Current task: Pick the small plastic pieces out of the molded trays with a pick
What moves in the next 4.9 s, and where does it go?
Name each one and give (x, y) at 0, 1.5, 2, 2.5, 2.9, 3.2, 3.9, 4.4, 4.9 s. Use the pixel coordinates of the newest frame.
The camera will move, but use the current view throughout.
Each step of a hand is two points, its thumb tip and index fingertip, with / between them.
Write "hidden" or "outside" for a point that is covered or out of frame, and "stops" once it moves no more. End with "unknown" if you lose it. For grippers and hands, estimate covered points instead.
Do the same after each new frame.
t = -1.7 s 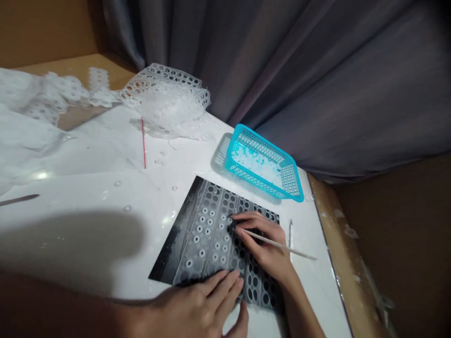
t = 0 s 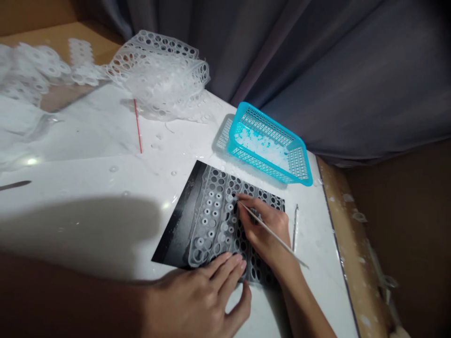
long white pick tool: (273, 235) (304, 191) (337, 230) (282, 258) (279, 263) (278, 266) (273, 293) (313, 217) (365, 228)
small white plastic ring: (237, 201) (255, 181) hidden hidden hidden hidden hidden hidden hidden
small white plastic ring: hidden hidden hidden (232, 230) (232, 230) (232, 230) (247, 209) (257, 196) hidden
left hand: (237, 317)/(249, 283) (234, 315)/(253, 271) (232, 317)/(255, 270) (234, 315)/(258, 272) (233, 315)/(256, 271) (232, 315)/(254, 271) (232, 313)/(251, 272) (231, 314)/(253, 271) (232, 320)/(250, 276)
right hand: (241, 205)/(237, 205) (261, 183)/(263, 189) (274, 194)/(273, 196) (243, 231)/(239, 236) (243, 233)/(236, 237) (242, 235)/(236, 238) (242, 236)/(231, 236) (266, 196)/(263, 202) (288, 179)/(288, 179)

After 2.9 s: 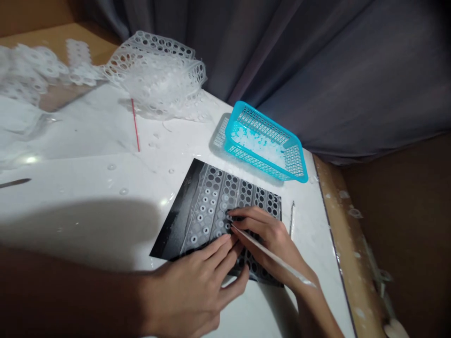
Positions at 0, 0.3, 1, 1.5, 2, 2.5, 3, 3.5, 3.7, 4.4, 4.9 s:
long white pick tool: (273, 256) (272, 259) (268, 285) (305, 211) (352, 219) (280, 266) (279, 266) (264, 298) (263, 299) (281, 230) (352, 208)
small white plastic ring: (228, 225) (228, 225) (243, 205) (253, 192) hidden hidden hidden hidden hidden hidden hidden
small white plastic ring: hidden hidden hidden hidden hidden (227, 236) (227, 236) (229, 229) (230, 226) (232, 216) (275, 176)
left hand: (229, 307)/(251, 264) (228, 307)/(249, 264) (228, 305)/(247, 266) (228, 307)/(249, 265) (228, 312)/(245, 270) (228, 311)/(247, 268) (229, 309)/(245, 266) (228, 309)/(239, 268) (228, 311)/(240, 267) (228, 311)/(244, 265) (230, 312)/(248, 266)
right hand: (239, 229)/(232, 232) (238, 231)/(232, 233) (238, 231)/(228, 232) (261, 192)/(258, 198) (281, 174)/(281, 174) (238, 240)/(234, 241) (238, 239)/(232, 241) (236, 243)/(231, 244) (236, 242)/(227, 242) (239, 217)/(240, 225) (282, 180)/(284, 183)

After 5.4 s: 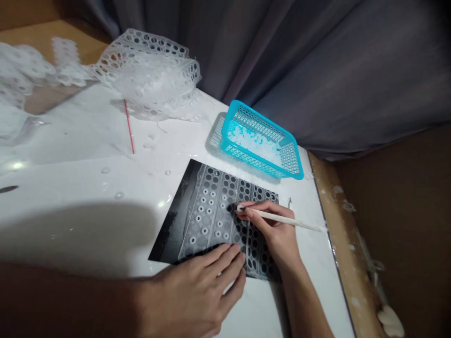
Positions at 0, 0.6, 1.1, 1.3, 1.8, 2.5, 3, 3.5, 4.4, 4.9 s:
long white pick tool: (285, 220) (284, 222) (283, 268) (280, 273) (266, 310) (283, 265) (356, 224) (288, 212) (264, 221) (257, 246)
small white plastic ring: hidden (228, 235) (228, 235) (228, 235) (230, 232) (233, 227) (300, 167) hidden hidden hidden
left hand: (232, 313)/(248, 270) (228, 311)/(249, 271) (227, 315)/(246, 276) (226, 314)/(244, 276) (226, 315)/(239, 278) (226, 315)/(248, 276) (235, 315)/(251, 280) (234, 306)/(247, 267) (230, 307)/(240, 268) (231, 305)/(241, 267)
right hand: (247, 210)/(247, 213) (230, 200)/(227, 202) (236, 245)/(236, 249) (235, 246)/(234, 253) (238, 253)/(229, 256) (238, 235)/(239, 241) (301, 174)/(302, 181) (248, 198)/(248, 200) (231, 205)/(227, 210) (233, 208)/(225, 207)

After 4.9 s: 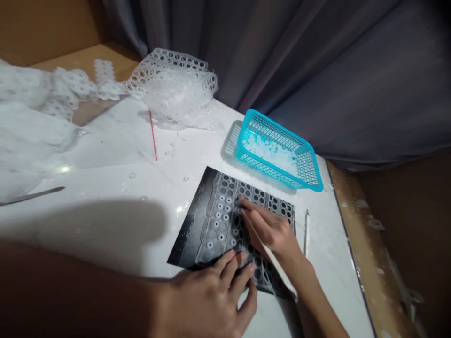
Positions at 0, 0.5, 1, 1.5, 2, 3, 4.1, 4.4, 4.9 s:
long white pick tool: (273, 260) (288, 209) (361, 199) (289, 244) (278, 261) (278, 252) (303, 254) (290, 267) (288, 273)
left hand: (246, 319)/(256, 280) (244, 321)/(256, 280) (247, 324)/(258, 281) (247, 317)/(256, 280) (246, 314)/(256, 279) (242, 311)/(254, 281) (244, 324)/(256, 283) stops
right hand: (248, 218)/(239, 216) (248, 195)/(251, 205) (303, 169)/(306, 172) (248, 224)/(245, 228) (245, 228)/(238, 230) (247, 220)/(241, 222) (249, 223)/(249, 227) (243, 242)/(244, 245) (244, 243)/(242, 252)

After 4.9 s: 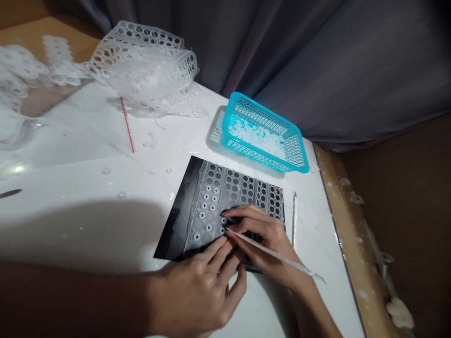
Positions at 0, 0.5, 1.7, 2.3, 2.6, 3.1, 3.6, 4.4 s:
long white pick tool: (275, 254) (265, 293) (303, 221) (276, 257) (276, 261) (269, 300) (282, 253) (340, 158)
small white plastic ring: (222, 230) (222, 230) (222, 230) (222, 230) (222, 230) (224, 226) (227, 222) hidden
left hand: (233, 307)/(245, 266) (235, 304)/(242, 271) (240, 311)/(247, 277) (235, 310)/(243, 276) (235, 311)/(243, 277) (228, 309)/(241, 275) (231, 310)/(243, 276) (244, 308)/(262, 268)
right hand: (232, 231)/(230, 239) (234, 235)/(224, 238) (246, 206)/(249, 212) (230, 242)/(232, 249) (231, 241)/(231, 249) (234, 244)/(227, 248) (234, 228)/(236, 240) (283, 146)/(286, 149)

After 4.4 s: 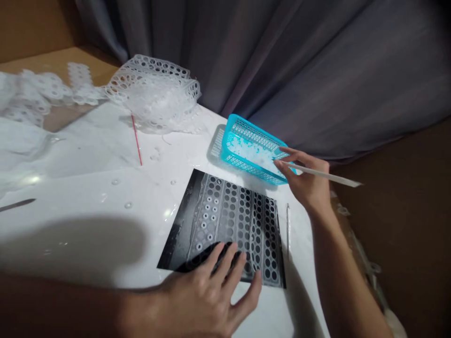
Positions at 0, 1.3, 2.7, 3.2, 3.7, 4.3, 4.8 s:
long white pick tool: (321, 174) (259, 298) (293, 222) (249, 252) (258, 289) (246, 239) (305, 174)
small white plastic ring: (210, 238) (210, 238) (210, 238) (210, 238) (204, 234) (197, 230) hidden
left hand: (244, 317)/(261, 275) (231, 301)/(235, 278) (231, 302)/(242, 273) (231, 303)/(240, 274) (227, 297)/(229, 281) (231, 299)/(242, 273) (239, 310)/(258, 271)
right hand: (275, 162)/(278, 165) (219, 254)/(214, 259) (234, 214)/(235, 216) (209, 255)/(204, 260) (209, 258)/(205, 266) (207, 231)/(203, 241) (265, 161)/(267, 165)

